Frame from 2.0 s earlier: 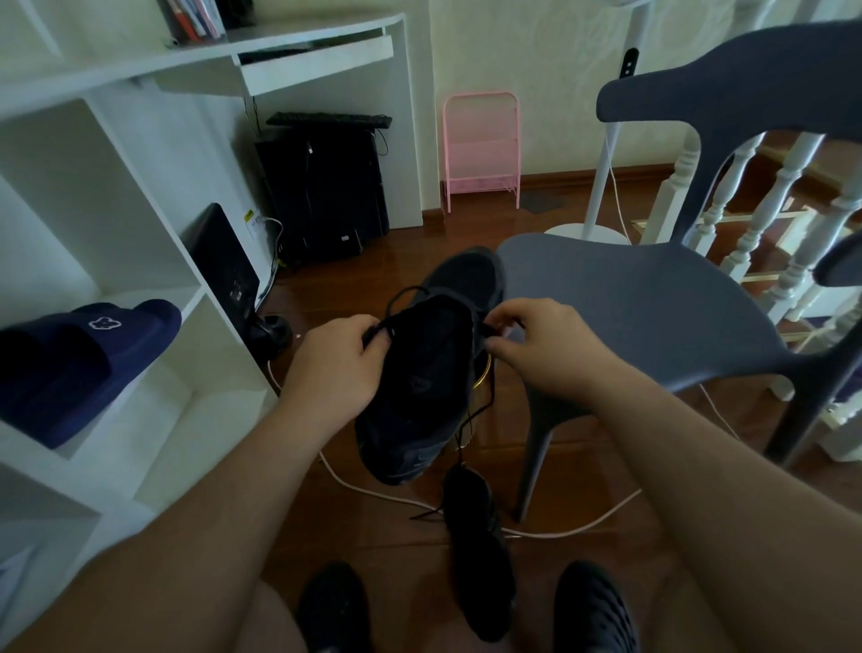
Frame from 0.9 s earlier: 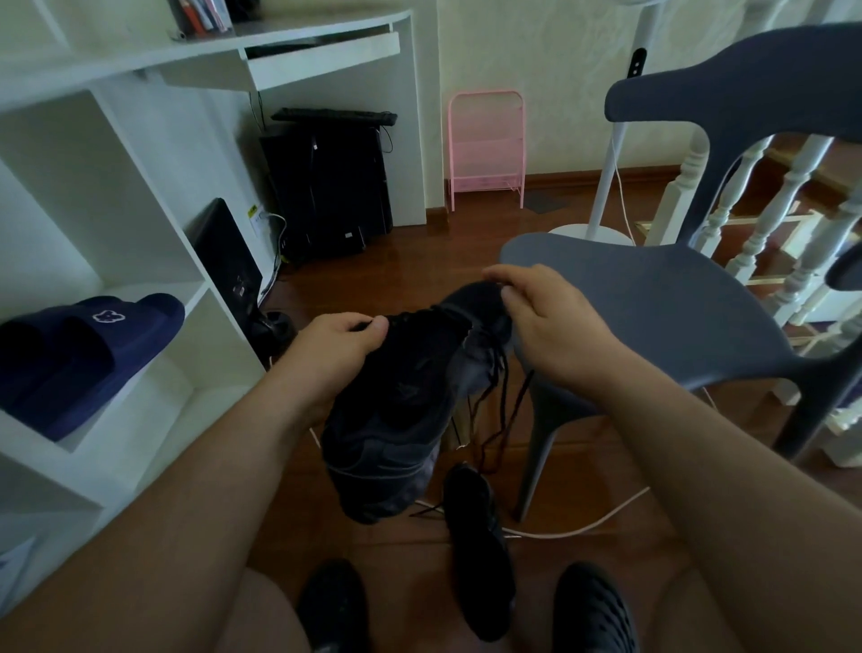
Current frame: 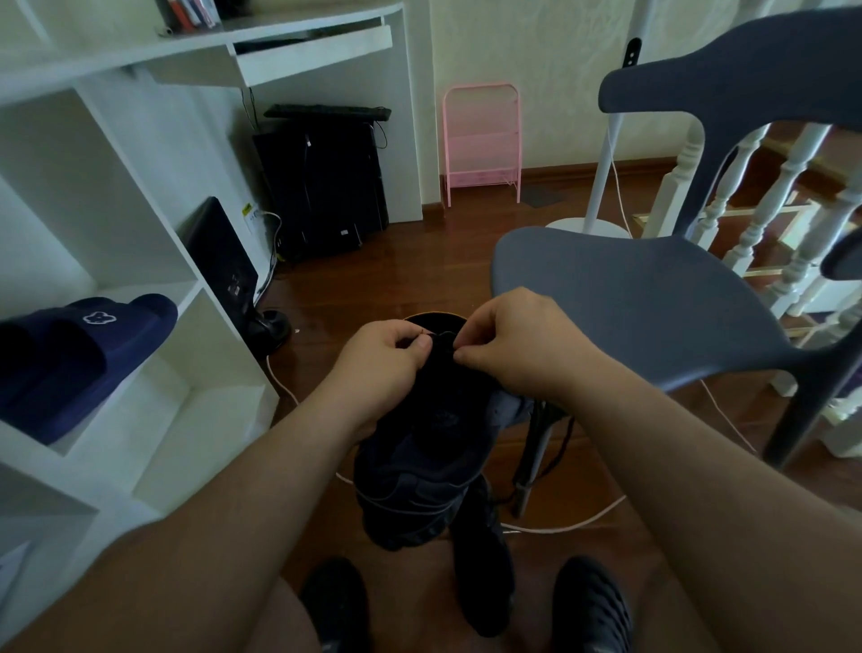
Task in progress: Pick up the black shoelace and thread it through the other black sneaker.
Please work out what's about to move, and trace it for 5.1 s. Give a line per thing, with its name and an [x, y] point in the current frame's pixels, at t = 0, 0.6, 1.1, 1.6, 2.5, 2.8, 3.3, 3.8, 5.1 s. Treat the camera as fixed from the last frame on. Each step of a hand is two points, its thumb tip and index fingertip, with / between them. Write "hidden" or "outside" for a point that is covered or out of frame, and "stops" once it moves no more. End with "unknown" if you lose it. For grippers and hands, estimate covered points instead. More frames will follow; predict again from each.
black sneaker: [438, 424] [440, 418] [454, 404] [466, 396] [483, 334] [472, 350] [481, 344] [477, 354] [472, 373]
black shoelace: [550, 451] [542, 450] [447, 327] [449, 322] [368, 293] [440, 328] [411, 341] [442, 342] [378, 391]
left hand: [424, 336]/[441, 340] [431, 336]/[444, 335] [438, 342]/[436, 330] [432, 355]/[460, 293] [263, 252]/[271, 238] [445, 324]/[429, 324] [368, 359]/[367, 357] [443, 338]/[434, 349] [398, 363]/[382, 376]
right hand: [456, 346]/[455, 352] [460, 328]/[459, 341] [450, 318]/[449, 327] [445, 324]/[459, 312] [531, 286]/[530, 313] [500, 289]/[501, 307] [516, 286]/[517, 306] [504, 294]/[502, 306] [492, 309]/[507, 335]

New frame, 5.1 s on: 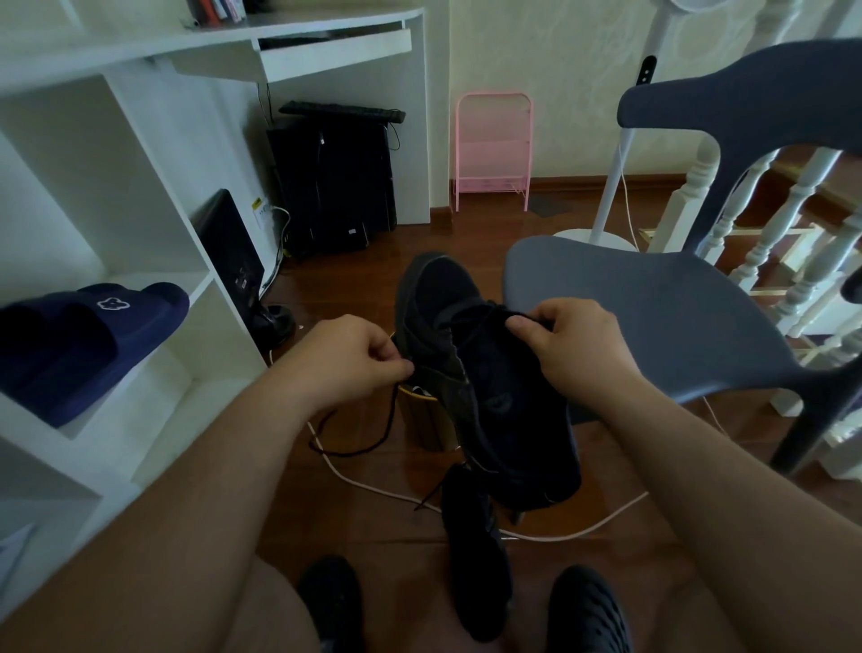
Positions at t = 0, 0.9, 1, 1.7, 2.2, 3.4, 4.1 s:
black sneaker: [488, 377] [478, 399] [477, 398] [471, 414] [486, 367] [443, 362] [429, 353]
black shoelace: [393, 390] [381, 453] [374, 448] [467, 343] [485, 302] [506, 344] [507, 383]
left hand: [414, 363]/[398, 375] [472, 338]/[481, 326] [473, 337]/[479, 328] [472, 349]/[464, 336] [472, 344]/[424, 354] [406, 311]/[397, 332] [387, 299]/[382, 321]
right hand: [511, 315]/[524, 341] [498, 327]/[480, 344] [497, 329]/[481, 346] [471, 347]/[455, 334] [524, 300]/[511, 300] [507, 337]/[519, 358] [492, 365]/[508, 389]

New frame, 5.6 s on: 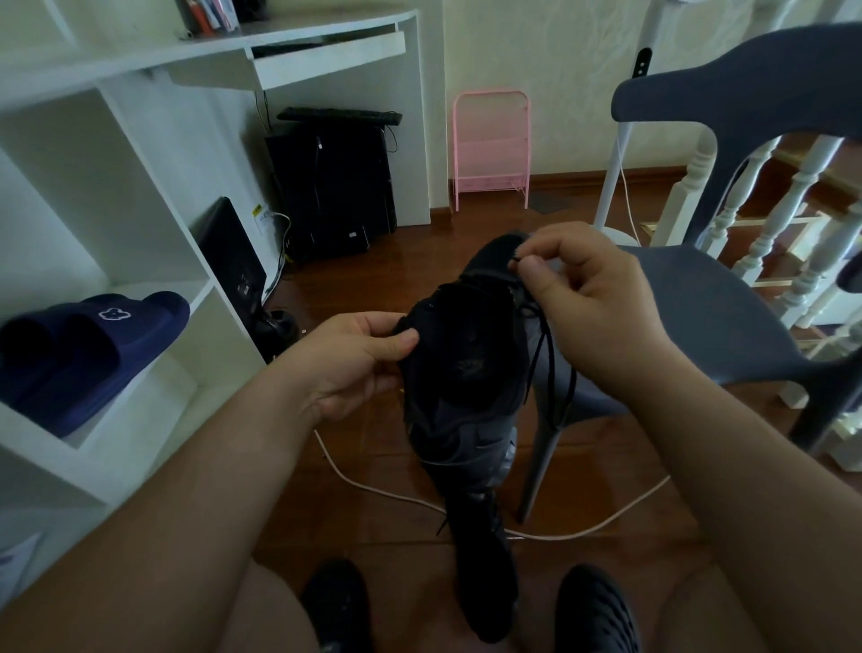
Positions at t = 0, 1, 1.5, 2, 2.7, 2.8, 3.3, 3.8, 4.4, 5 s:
black sneaker: [467, 364] [485, 367] [461, 362] [467, 354] [462, 360] [461, 360] [470, 352] [468, 360] [475, 351] [468, 350]
black shoelace: [544, 337] [496, 329] [484, 345] [461, 325] [484, 323] [484, 327] [473, 319] [458, 312] [477, 321] [469, 321]
left hand: [414, 343]/[432, 331] [437, 347]/[450, 323] [424, 352]/[422, 322] [417, 338]/[442, 285] [413, 325]/[438, 297] [417, 323]/[434, 299] [430, 321]/[444, 300] [435, 323]/[449, 305] [454, 333]/[478, 319] [445, 330]/[471, 309]
right hand: [524, 258]/[514, 263] [493, 318]/[488, 322] [488, 401]/[471, 397] [472, 335]/[464, 325] [491, 322]/[476, 323] [490, 325]/[475, 323] [479, 316]/[467, 311] [464, 311]/[452, 293] [480, 329]/[474, 310] [475, 332]/[464, 310]

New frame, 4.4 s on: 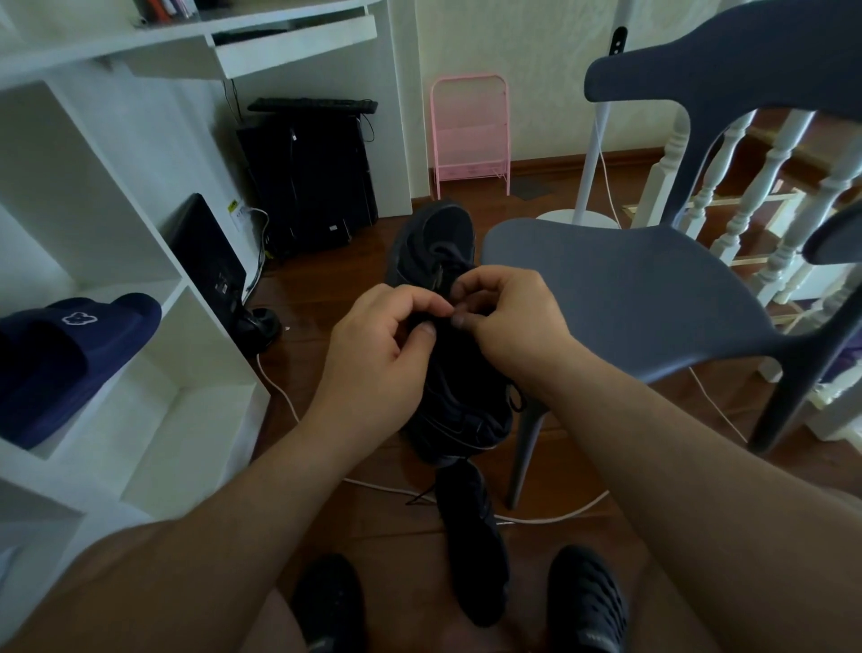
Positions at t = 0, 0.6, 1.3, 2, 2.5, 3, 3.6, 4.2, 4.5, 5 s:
black sneaker: [447, 339] [441, 339] [443, 347] [445, 341] [448, 369] [452, 379] [462, 377] [451, 379] [450, 389] [437, 381]
black shoelace: [451, 310] [442, 309] [443, 309] [450, 296] [501, 375] [457, 322] [428, 321] [418, 327] [416, 325] [415, 320]
left hand: [426, 322]/[449, 307] [417, 320]/[440, 297] [414, 326]/[438, 310] [411, 324]/[429, 291] [401, 325]/[430, 254] [400, 335]/[392, 299] [414, 339]/[428, 312] [415, 342]/[423, 307] [407, 348]/[416, 316] [390, 347]/[398, 313]
right hand: [455, 317]/[447, 299] [450, 320]/[437, 298] [438, 316]/[434, 296] [454, 307]/[442, 298] [466, 298]/[467, 308] [467, 313]/[444, 310] [436, 313]/[422, 311] [431, 322]/[418, 317] [429, 333]/[414, 317] [410, 331]/[428, 311]

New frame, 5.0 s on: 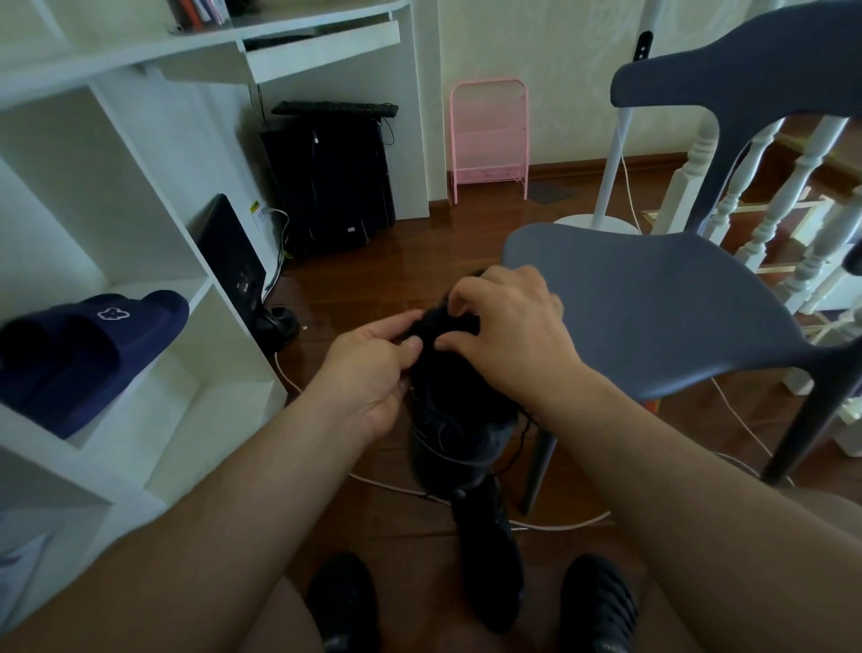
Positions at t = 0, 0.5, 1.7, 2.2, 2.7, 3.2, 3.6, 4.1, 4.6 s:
black sneaker: [461, 384] [432, 314] [462, 365] [488, 298] [490, 312] [489, 322] [484, 331] [464, 320] [472, 340]
black shoelace: [442, 323] [414, 253] [475, 297] [372, 303] [398, 309] [397, 308] [394, 288] [385, 292] [377, 309]
left hand: [415, 349]/[423, 315] [382, 307]/[380, 268] [423, 335]/[424, 315] [280, 315]/[281, 289] [373, 291]/[372, 325] [382, 292]/[387, 318] [437, 304]/[409, 284] [426, 309]/[409, 278] [363, 302]/[391, 299]
right hand: [436, 334]/[454, 314] [451, 338]/[454, 345] [497, 321]/[516, 352] [544, 266]/[555, 308] [546, 264]/[555, 303] [542, 266]/[556, 310] [531, 268]/[547, 316] [507, 300]/[500, 289] [528, 293]/[515, 284]

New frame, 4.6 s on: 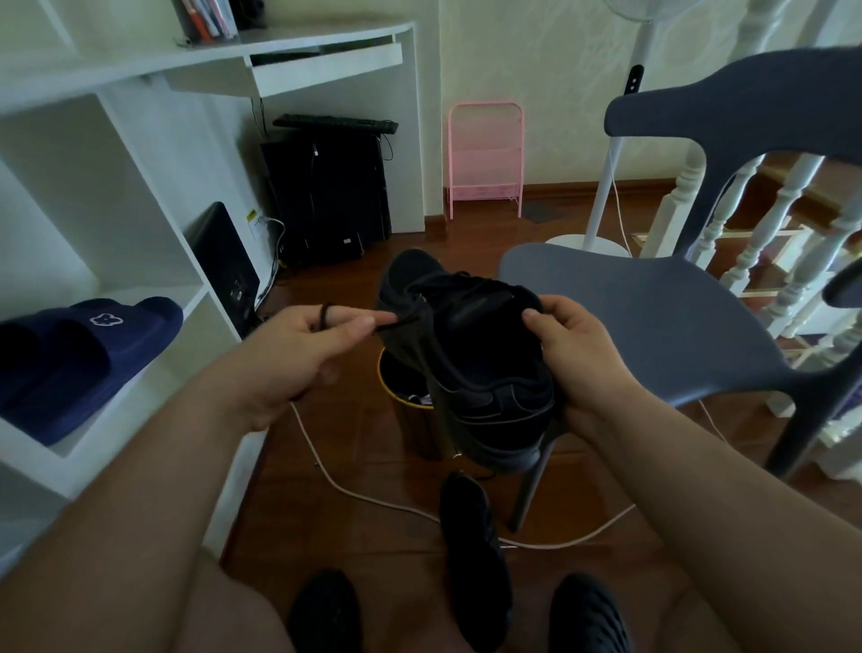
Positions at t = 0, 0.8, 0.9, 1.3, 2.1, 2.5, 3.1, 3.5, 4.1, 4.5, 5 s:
black sneaker: [469, 357] [458, 368] [460, 378] [444, 397] [447, 425] [473, 385] [431, 337] [393, 314] [424, 307] [423, 301] [345, 351]
black shoelace: [377, 324] [364, 390] [405, 310] [457, 324] [443, 333] [455, 316] [488, 324] [504, 395] [475, 400] [491, 333] [494, 328]
left hand: [364, 317]/[391, 315] [349, 273]/[348, 226] [409, 294]/[414, 266] [458, 324]/[459, 314] [467, 342]/[439, 328] [449, 339]/[396, 340] [378, 316]/[378, 345] [327, 299]/[336, 308] [338, 301]/[350, 282] [338, 295]/[349, 280] [301, 318]/[302, 331]
right hand: [524, 313]/[512, 304] [507, 321]/[488, 317] [496, 327]/[478, 322] [477, 344]/[453, 335] [457, 362]/[441, 327] [504, 326]/[499, 315] [500, 309]/[492, 296] [529, 422]/[546, 426] [466, 402]/[474, 418] [489, 351]/[519, 336] [515, 327]/[507, 323]

